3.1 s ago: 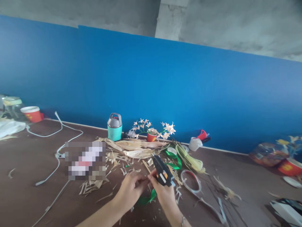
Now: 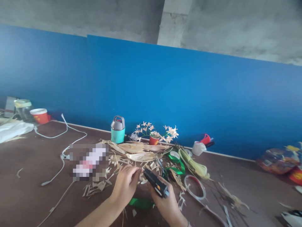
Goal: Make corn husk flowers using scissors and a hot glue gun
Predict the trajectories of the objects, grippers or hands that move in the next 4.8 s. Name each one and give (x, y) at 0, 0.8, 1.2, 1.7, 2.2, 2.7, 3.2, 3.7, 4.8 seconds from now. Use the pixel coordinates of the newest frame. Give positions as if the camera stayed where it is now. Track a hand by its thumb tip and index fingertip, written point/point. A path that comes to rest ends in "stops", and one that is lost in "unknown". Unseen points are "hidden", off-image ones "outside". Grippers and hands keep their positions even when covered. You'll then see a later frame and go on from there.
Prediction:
thin corn husk flower stem: (142, 169) (142, 168) (142, 168) (142, 167) (138, 164) (140, 166) stops
left hand: (140, 170)/(139, 180) (139, 169)/(139, 181) (139, 169)/(140, 180) (139, 169)/(140, 179) (136, 165)/(136, 176) (138, 166)/(140, 176) stops
right hand: (149, 186)/(149, 185) (150, 186)/(150, 189) (150, 186)/(150, 190) (151, 186)/(150, 188) (162, 200)/(152, 178) (163, 190)/(152, 178) (164, 191)/(151, 177) stops

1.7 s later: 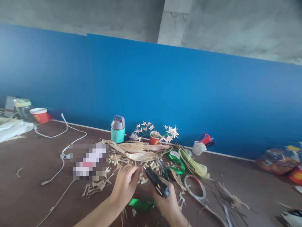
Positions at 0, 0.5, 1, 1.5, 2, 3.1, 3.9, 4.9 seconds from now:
right hand: (151, 185)/(150, 187) (162, 200)/(152, 178) (163, 190)/(152, 177) (164, 191)/(151, 177) (164, 192)/(149, 177) (165, 192)/(150, 178) (150, 184)/(152, 188) (148, 185)/(152, 192)

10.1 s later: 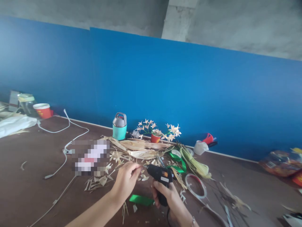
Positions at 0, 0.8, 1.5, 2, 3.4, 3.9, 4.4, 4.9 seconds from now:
black hot glue gun: (160, 177) (158, 178) (169, 172) (191, 188) (193, 193) stops
small corn husk petal: hidden hidden (145, 179) (145, 179) (145, 179) (145, 179) (144, 177) (144, 166)
left hand: (140, 167)/(141, 174) (140, 167)/(142, 172) (141, 166)/(141, 171) (143, 163)/(144, 172) (138, 165)/(139, 168) (135, 162)/(137, 165) (137, 162)/(137, 167) (139, 164)/(138, 169)
right hand: (154, 180)/(155, 191) (150, 182)/(153, 191) (163, 175)/(165, 182) (197, 202)/(198, 194) (148, 160)/(152, 168) (148, 164)/(145, 169) (151, 177)/(145, 173) (147, 166)/(148, 166)

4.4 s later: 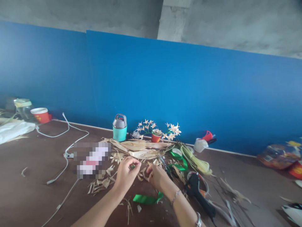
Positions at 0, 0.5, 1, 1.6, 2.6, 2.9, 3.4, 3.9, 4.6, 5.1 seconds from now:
small corn husk petal: (147, 177) (147, 166) (146, 163) stops
left hand: (139, 163)/(139, 167) (141, 164)/(141, 169) (141, 165)/(140, 170) (139, 166)/(140, 171) (140, 168)/(142, 172) (140, 168)/(143, 172) (141, 167)/(141, 171) (146, 166)/(144, 171) (143, 168)/(144, 166) (143, 168)/(145, 168)
right hand: (153, 177)/(147, 173) (149, 166)/(150, 166) (149, 161)/(151, 164) (149, 164)/(147, 164) (151, 165)/(147, 165) (152, 166)/(147, 165) (150, 164)/(148, 161) (150, 158)/(149, 161) (149, 158)/(150, 163) (148, 159)/(149, 164)

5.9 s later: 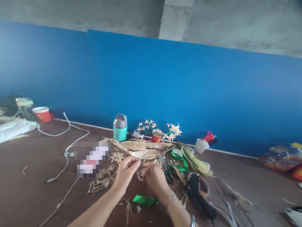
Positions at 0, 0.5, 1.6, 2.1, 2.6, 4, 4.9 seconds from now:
small corn husk petal: (143, 175) (139, 173) (144, 162) (145, 162) (147, 160) (146, 163) (144, 162)
right hand: (149, 172)/(143, 168) (141, 173)/(142, 175) (146, 162)/(146, 161) (144, 165)/(144, 163) (147, 160)/(148, 167) (148, 162)/(152, 160) (148, 163)/(149, 162)

